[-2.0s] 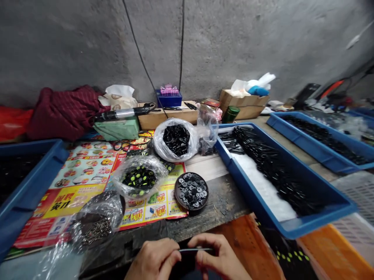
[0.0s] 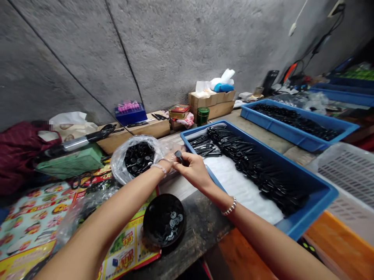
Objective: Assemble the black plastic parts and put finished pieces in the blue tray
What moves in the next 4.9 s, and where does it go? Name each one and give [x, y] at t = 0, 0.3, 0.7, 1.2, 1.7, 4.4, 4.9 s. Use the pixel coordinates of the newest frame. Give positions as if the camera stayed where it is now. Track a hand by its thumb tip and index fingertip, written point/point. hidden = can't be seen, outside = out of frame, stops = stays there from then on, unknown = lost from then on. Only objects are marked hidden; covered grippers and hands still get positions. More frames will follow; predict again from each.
black plastic arm with round pivot end: [181, 159] [183, 159] [187, 157] [192, 152] [188, 156] [183, 156] [197, 198]
handful of small black discs: hidden hidden hidden [157, 156] [167, 216] hidden hidden
right hand: [174, 164]/[176, 168] [176, 163]/[181, 168] [179, 159]/[181, 165] [183, 156]/[184, 159] [178, 159]/[182, 163] [180, 161]/[184, 165] [189, 211]/[184, 204]

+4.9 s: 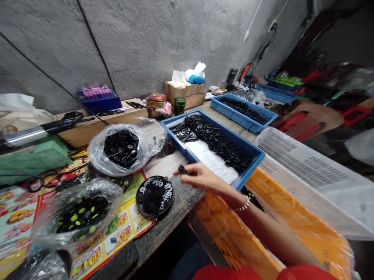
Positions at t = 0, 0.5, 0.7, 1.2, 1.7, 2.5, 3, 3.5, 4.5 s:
black plastic arm with round pivot end: [183, 170] [171, 253] [170, 268] [169, 276] [175, 265] [176, 261] [177, 266] [176, 265] [186, 255]
right hand: [179, 180]/[173, 177] [171, 261]/[158, 268] [172, 266]/outside [169, 276]/outside [176, 265]/outside [172, 258]/[162, 267] [175, 256]/[170, 256] [174, 262]/[174, 254] [183, 239]/[180, 244]

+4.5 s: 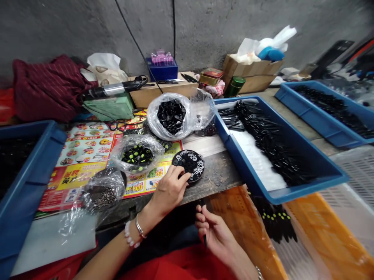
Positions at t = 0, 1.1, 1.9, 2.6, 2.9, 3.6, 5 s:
black plastic arm with round pivot end: [203, 219] [203, 219] [202, 214] [199, 208] [200, 210] [192, 231] [191, 224]
left hand: [186, 181]/[192, 178] [181, 170]/[189, 165] [184, 163]/[189, 166] [189, 206]/[196, 207] [193, 212]/[195, 210] [183, 228]/[186, 222] [180, 220]/[179, 224]
right hand: [204, 207]/[199, 209] [204, 207]/[199, 210] [201, 208]/[195, 214] [193, 210]/[194, 212] [194, 211]/[195, 215] [200, 239]/[186, 231] [200, 232]/[192, 221]

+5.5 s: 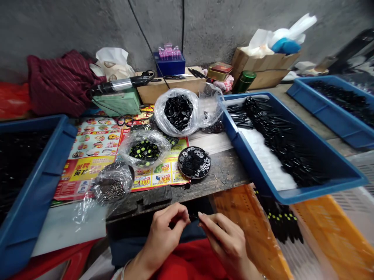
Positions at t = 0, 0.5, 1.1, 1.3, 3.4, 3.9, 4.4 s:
black plastic arm with round pivot end: [197, 219] [207, 221] [205, 218] [204, 218] hidden hidden [180, 232]
left hand: [186, 217]/[188, 223] [186, 212]/[193, 213] [195, 218]/[188, 215] [195, 218]/[186, 214] outside outside/[13, 196] [29, 205]/[21, 194]
right hand: [206, 227]/[198, 214] [206, 215]/[201, 218] stops

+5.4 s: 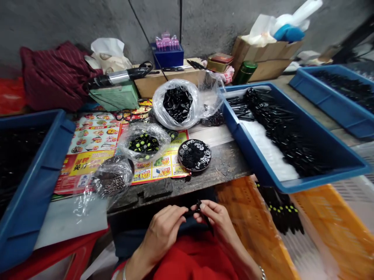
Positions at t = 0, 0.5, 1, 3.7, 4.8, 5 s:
black plastic arm with round pivot end: [203, 214] [204, 211] [201, 211] [202, 192] [205, 136] [212, 158]
long black plastic arm: [186, 215] [187, 223] [189, 225] [202, 192] [205, 136] [212, 158]
left hand: [183, 219]/[191, 214] [189, 220]/[194, 224] [191, 221]/[197, 225] [187, 127]/[191, 123] [165, 89]/[170, 84] [169, 95]/[175, 92]
right hand: [199, 204]/[195, 207] [200, 206]/[195, 205] [198, 210]/[193, 209] [200, 193]/[196, 199] [199, 126]/[196, 134] [207, 145]/[201, 152]

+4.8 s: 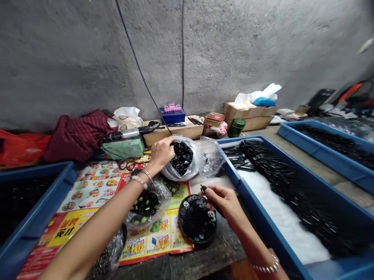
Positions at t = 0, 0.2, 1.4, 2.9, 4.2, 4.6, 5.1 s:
black plastic arm with round pivot end: [212, 199] [221, 232] outside outside hidden outside outside
long black plastic arm: [212, 199] [221, 232] outside outside hidden outside outside
small black plastic cap: [173, 144] [171, 151] outside outside hidden [240, 279] outside
left hand: [172, 146]/[177, 142] [176, 154]/[181, 151] outside outside [103, 267]/[104, 256] [102, 260]/[101, 255] outside
right hand: [205, 189]/[202, 194] [215, 215]/[208, 219] outside outside unknown

